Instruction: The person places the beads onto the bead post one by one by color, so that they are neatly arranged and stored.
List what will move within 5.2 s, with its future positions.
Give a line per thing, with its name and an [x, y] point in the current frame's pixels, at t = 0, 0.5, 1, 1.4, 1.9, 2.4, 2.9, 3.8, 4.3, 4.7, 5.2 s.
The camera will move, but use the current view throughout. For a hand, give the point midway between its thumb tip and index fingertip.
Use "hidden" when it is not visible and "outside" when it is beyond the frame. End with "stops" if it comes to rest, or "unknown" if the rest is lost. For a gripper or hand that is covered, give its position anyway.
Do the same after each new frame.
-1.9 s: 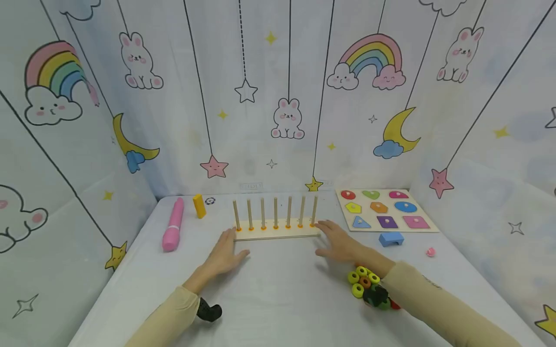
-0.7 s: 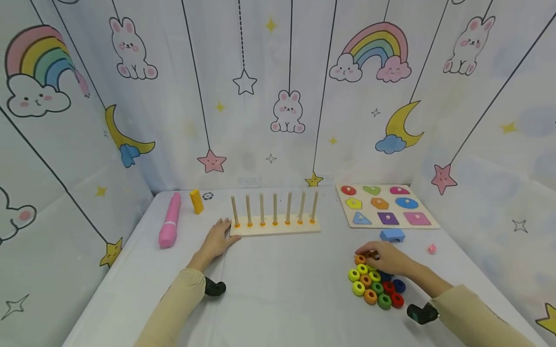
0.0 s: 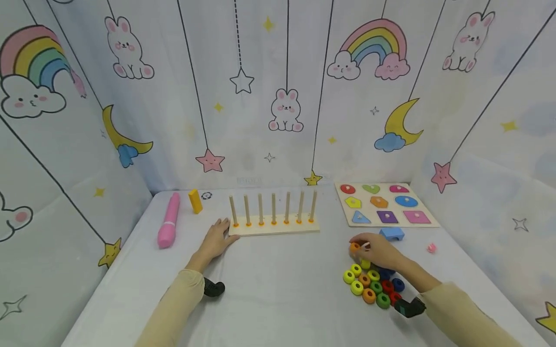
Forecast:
orange bead: [354, 248] [322, 210] [262, 190] [236, 192] [232, 197] [236, 222] stops
orange bead: hidden [367, 254] [367, 254] [367, 254] [367, 254] [367, 254] [367, 254] [367, 254] [368, 252] [351, 232] [300, 195]
right hand: [354, 247] [321, 211] [260, 192] [233, 193] [227, 194] [251, 196] [324, 218] [377, 241] [369, 252] [351, 232] [300, 193]

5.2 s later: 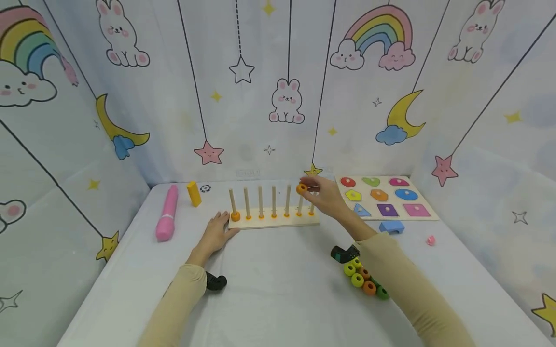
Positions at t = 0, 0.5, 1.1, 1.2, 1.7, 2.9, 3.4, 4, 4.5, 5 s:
orange bead: [301, 189] [247, 184] [231, 189] [233, 204] [235, 210] stops
orange bead: [365, 274] [365, 274] [365, 274] [365, 274] [365, 274] [365, 274] [365, 274] [365, 274] [356, 261] [357, 263]
right hand: [302, 188] [246, 182] [229, 186] [230, 186] [267, 200] [396, 251] [396, 281] [363, 274] [360, 264] [356, 262]

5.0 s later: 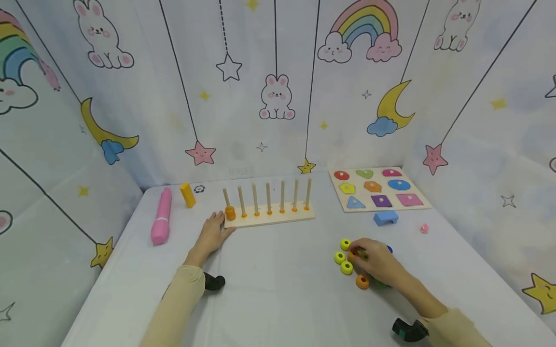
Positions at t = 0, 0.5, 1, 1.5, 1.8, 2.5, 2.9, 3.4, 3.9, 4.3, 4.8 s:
orange bead: [353, 255] [325, 225] [254, 193] [225, 186] [229, 204] stops
right hand: [352, 255] [323, 224] [252, 192] [219, 185] [219, 185] [294, 207] [349, 218] [384, 233] [399, 257] [403, 276] [393, 275]

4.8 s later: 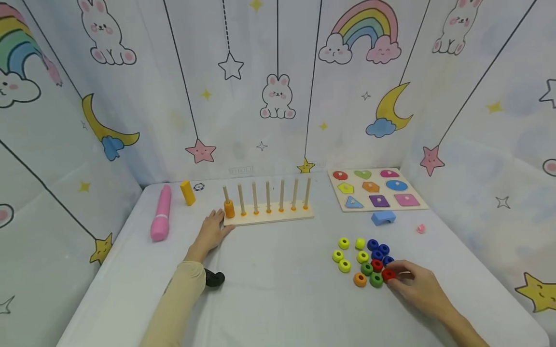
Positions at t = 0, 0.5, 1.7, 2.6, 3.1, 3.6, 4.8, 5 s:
orange bead: [360, 280] [360, 280] [360, 280] [360, 280] [358, 275] [340, 252] [226, 198] [226, 198]
red bead: [388, 275] [376, 232] [386, 267] hidden hidden hidden [384, 273] [384, 273]
right hand: [391, 274] [379, 233] [388, 269] [364, 272] [360, 279] [338, 254] [223, 180] [250, 190]

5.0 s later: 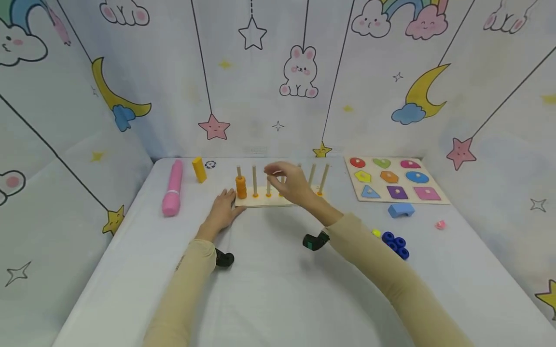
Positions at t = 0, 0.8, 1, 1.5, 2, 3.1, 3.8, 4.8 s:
yellow bead: [360, 232] [360, 232] [359, 234] [357, 228] [320, 197] [255, 165] [256, 196] [256, 196]
right hand: [268, 174] [362, 229] [361, 234] [357, 227] [321, 197] [254, 165] [301, 187] [353, 254]

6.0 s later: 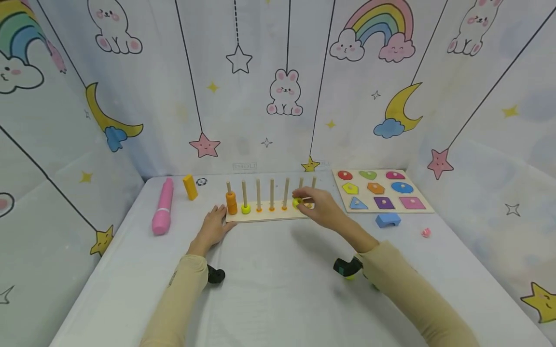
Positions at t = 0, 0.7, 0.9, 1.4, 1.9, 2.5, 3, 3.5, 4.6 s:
yellow bead: [297, 201] [245, 178] [244, 178] [246, 204] stops
yellow bead: [349, 278] [349, 278] [349, 278] [349, 278] [349, 278] [349, 278] [350, 274] [336, 253] [243, 178]
right hand: [296, 201] [245, 176] [241, 175] [258, 174] [316, 203] [341, 260] [347, 273] [334, 254] [243, 177]

